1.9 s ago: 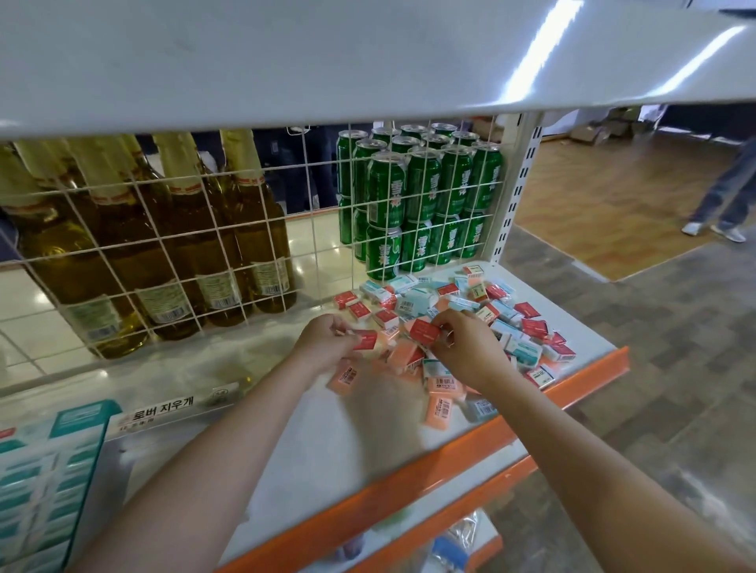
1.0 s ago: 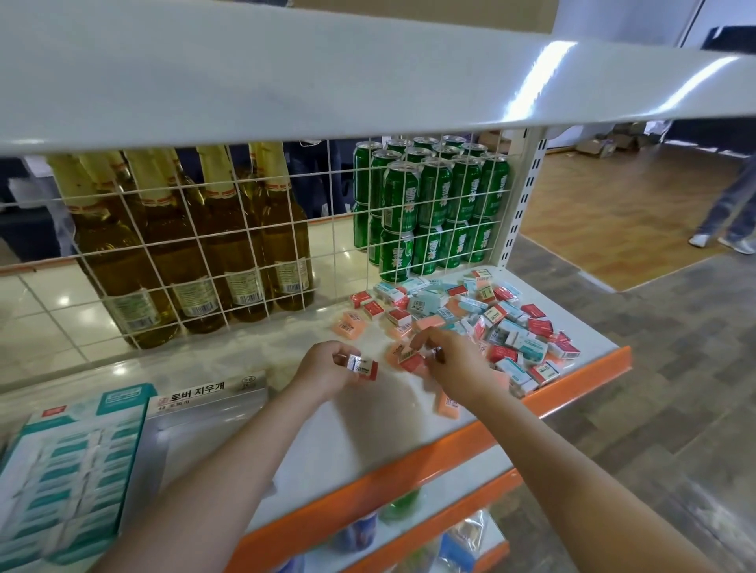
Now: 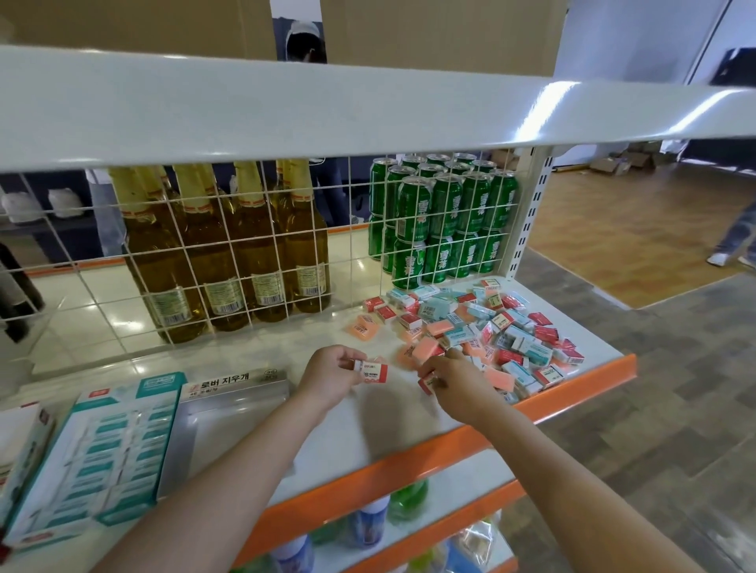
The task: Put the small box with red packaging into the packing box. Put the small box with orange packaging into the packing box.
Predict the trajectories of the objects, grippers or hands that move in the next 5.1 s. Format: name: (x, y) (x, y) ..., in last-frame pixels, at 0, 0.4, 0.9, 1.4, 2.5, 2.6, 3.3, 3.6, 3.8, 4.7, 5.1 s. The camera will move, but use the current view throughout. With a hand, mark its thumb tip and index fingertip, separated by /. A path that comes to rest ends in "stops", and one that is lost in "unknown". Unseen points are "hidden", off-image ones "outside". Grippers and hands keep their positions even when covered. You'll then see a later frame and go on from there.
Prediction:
small red-sleeved eraser box: (372, 371) (361, 375) (364, 367) (348, 367) outside outside outside outside outside hidden hidden
small red-sleeved eraser box: (426, 383) (430, 382) (410, 349) (388, 361) (82, 426) (50, 432) outside outside outside (9, 457) (9, 457)
left hand: (358, 377)/(365, 360) (349, 380)/(354, 365) (349, 374)/(356, 360) (332, 373)/(337, 356) outside outside outside outside outside (5, 464)/outside (41, 398)/(59, 391)
right hand: (439, 379)/(418, 370) (439, 381)/(420, 369) (423, 351)/(415, 337) (408, 358)/(399, 350) (97, 410)/(101, 400) (65, 416)/(70, 404) (4, 417)/(10, 419) outside/(3, 425) outside/(13, 423) (32, 421)/(45, 416) (149, 383)/(154, 383)

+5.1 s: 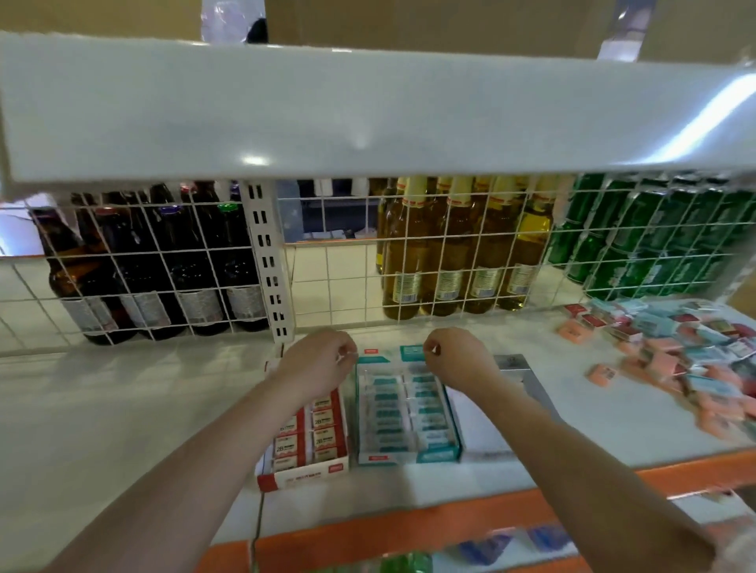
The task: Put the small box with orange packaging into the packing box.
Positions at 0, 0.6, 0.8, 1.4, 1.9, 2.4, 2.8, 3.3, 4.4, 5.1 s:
small red-sleeved eraser box: (592, 321) (592, 321) (592, 321) (592, 321) (592, 321) (590, 325) (588, 328) (586, 332) (580, 368) (590, 377)
small red-sleeved eraser box: hidden hidden hidden (627, 329) (643, 322) (658, 317) (667, 322) (656, 326) (653, 356) (644, 372)
left hand: (358, 347)/(359, 344) (528, 360)/(523, 354) (562, 359)/(555, 349) (580, 347)/(568, 327) (608, 332)/(592, 316) (613, 330)/(598, 316) (603, 324)/(593, 314) (599, 337)/(587, 331) (582, 355)/(579, 352) (592, 386)/(581, 364)
right hand: (426, 350)/(424, 350) (599, 362)/(583, 357) (640, 355)/(622, 349) (632, 329)/(640, 338) (650, 327)/(647, 329) (666, 318)/(657, 321) (669, 324)/(665, 327) (664, 331)/(649, 318) (659, 348)/(668, 362) (657, 363)/(657, 368)

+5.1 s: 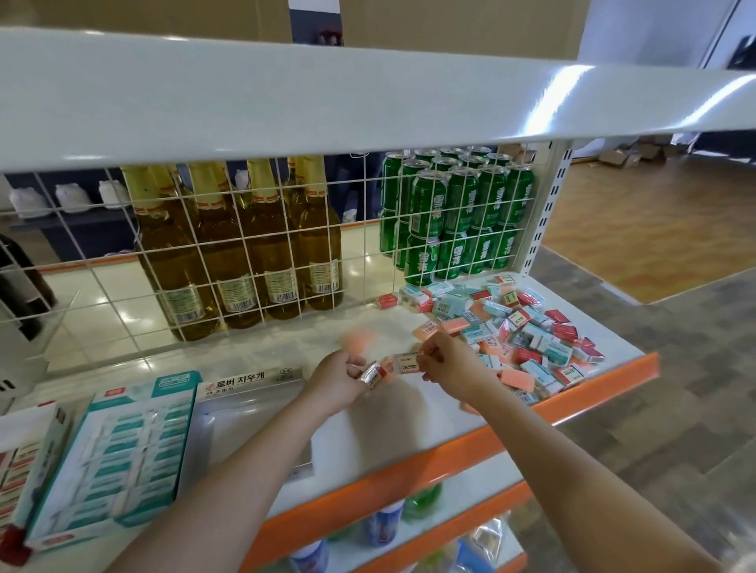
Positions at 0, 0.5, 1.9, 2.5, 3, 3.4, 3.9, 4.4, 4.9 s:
small red-sleeved eraser box: (373, 375) (367, 375) (14, 424) outside outside stops
small red-sleeved eraser box: (408, 364) (402, 370) (71, 408) (35, 414) (14, 425) (21, 436) (35, 435) stops
left hand: (370, 385)/(365, 362) (350, 380)/(356, 362) outside outside outside outside outside/(21, 436) (38, 404)/(58, 393) (224, 375)/(234, 359)
right hand: (421, 353)/(423, 357) (419, 358)/(410, 370) (85, 394)/(89, 396) (42, 392)/(56, 383) (20, 399)/(28, 390) (24, 406)/(33, 398) (52, 398)/(58, 389) (164, 373)/(164, 362) (329, 356)/(321, 346)

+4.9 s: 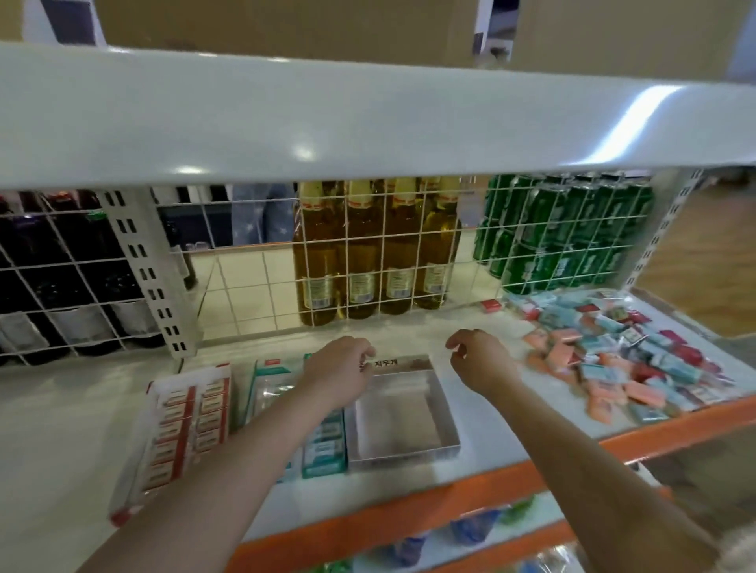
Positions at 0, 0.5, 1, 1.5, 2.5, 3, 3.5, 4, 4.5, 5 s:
small orange eraser box: (504, 369) (510, 369) (522, 346) (549, 329) (544, 344) (553, 355) (531, 355) (516, 358) (460, 359) (396, 384)
small orange eraser box: (464, 342) (464, 342) (464, 342) (472, 341) (473, 360) (481, 363) (488, 357) (479, 358) (393, 363) (370, 387)
left hand: (373, 357)/(375, 344) (452, 349)/(452, 331) (478, 338)/(468, 336) (481, 330)/(465, 335) (474, 363)/(469, 347) (473, 371)/(476, 354) (472, 366)/(476, 351) (459, 361)/(467, 349) (370, 361)/(378, 345) (359, 374)/(365, 369)
right hand: (459, 351)/(446, 341) (506, 375)/(497, 362) (529, 344)/(521, 350) (558, 332)/(540, 323) (557, 345)/(544, 337) (552, 359)/(545, 345) (550, 359)/(539, 351) (536, 362)/(522, 351) (479, 356)/(465, 346) (415, 371)/(402, 365)

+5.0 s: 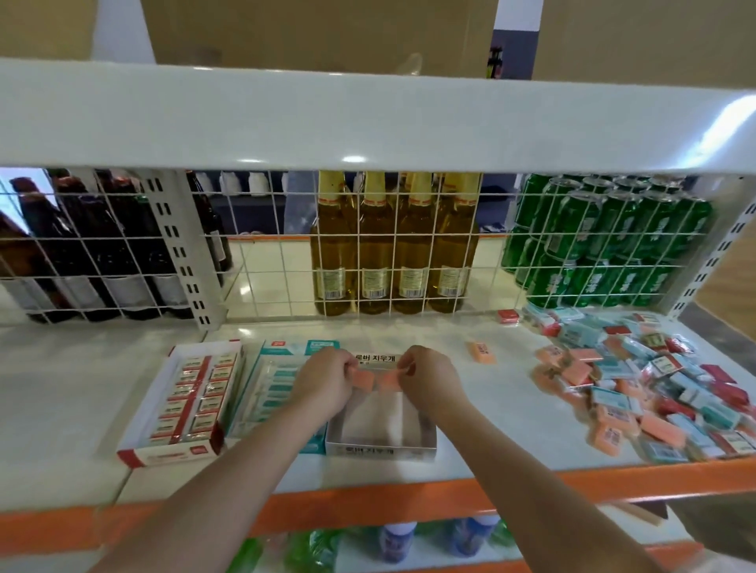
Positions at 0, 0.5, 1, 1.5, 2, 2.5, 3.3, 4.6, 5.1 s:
small orange eraser box: (481, 352) (481, 352) (481, 352) (481, 352) (482, 352) (491, 350) (626, 353) (586, 370) (542, 373)
small orange eraser box: hidden hidden hidden hidden (576, 373) (576, 373) (578, 368) (518, 359) (509, 365)
left hand: (353, 365)/(362, 361) (359, 364)/(361, 348) (366, 378)/(367, 351) (373, 366)/(377, 342) (421, 353)/(424, 342) (441, 338)/(445, 327) (589, 370)/(584, 366) (512, 362)/(509, 346) (491, 363)/(494, 352)
right hand: (410, 370)/(399, 362) (412, 371)/(403, 367) (402, 373)/(401, 350) (419, 357)/(422, 336) (475, 352)/(493, 349) (506, 345)/(503, 350) (648, 356)/(638, 350) (595, 376)/(589, 350) (569, 381)/(556, 367)

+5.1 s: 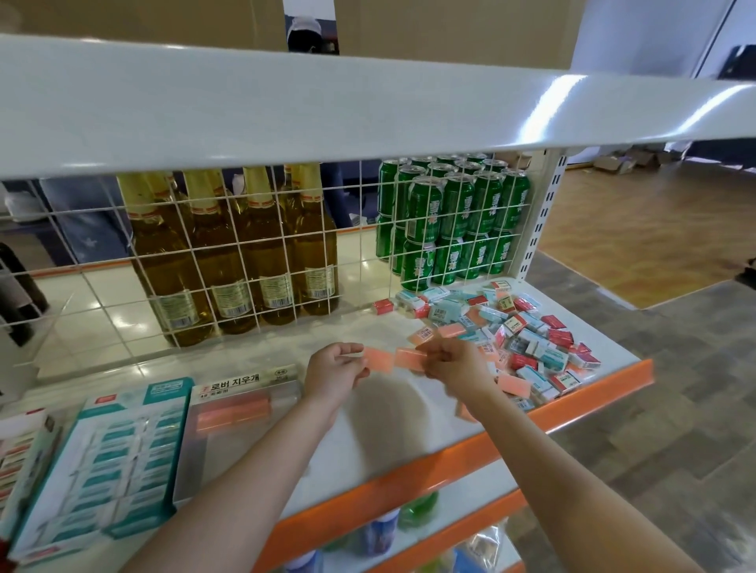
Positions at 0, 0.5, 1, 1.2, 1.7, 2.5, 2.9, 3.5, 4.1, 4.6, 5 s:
small orange eraser box: (410, 359) (360, 351) (262, 408) (256, 420) (255, 426) (251, 427) stops
small orange eraser box: (378, 359) (308, 353) (221, 419) (223, 425) (227, 433) (217, 435) stops
small teal-sleeved eraser box: hidden hidden hidden hidden hidden hidden hidden (473, 340) (477, 334) (504, 321) (505, 325)
left hand: (359, 362)/(362, 349) (294, 350)/(300, 342) (211, 402)/(221, 397) (210, 412)/(220, 405) (207, 425)/(211, 420) (283, 386)/(287, 382) (372, 373)/(377, 362) (445, 352)/(444, 343) (463, 365)/(453, 349) (481, 377)/(473, 353) (473, 368)/(470, 355)
right hand: (432, 362)/(421, 350) (379, 351)/(368, 340) (278, 392)/(272, 393) (271, 398)/(267, 402) (268, 414)/(260, 420) (344, 368)/(336, 358) (446, 361)/(435, 356) (499, 342)/(494, 323) (477, 340)/(486, 331) (517, 325)/(508, 315) (514, 331)/(508, 320)

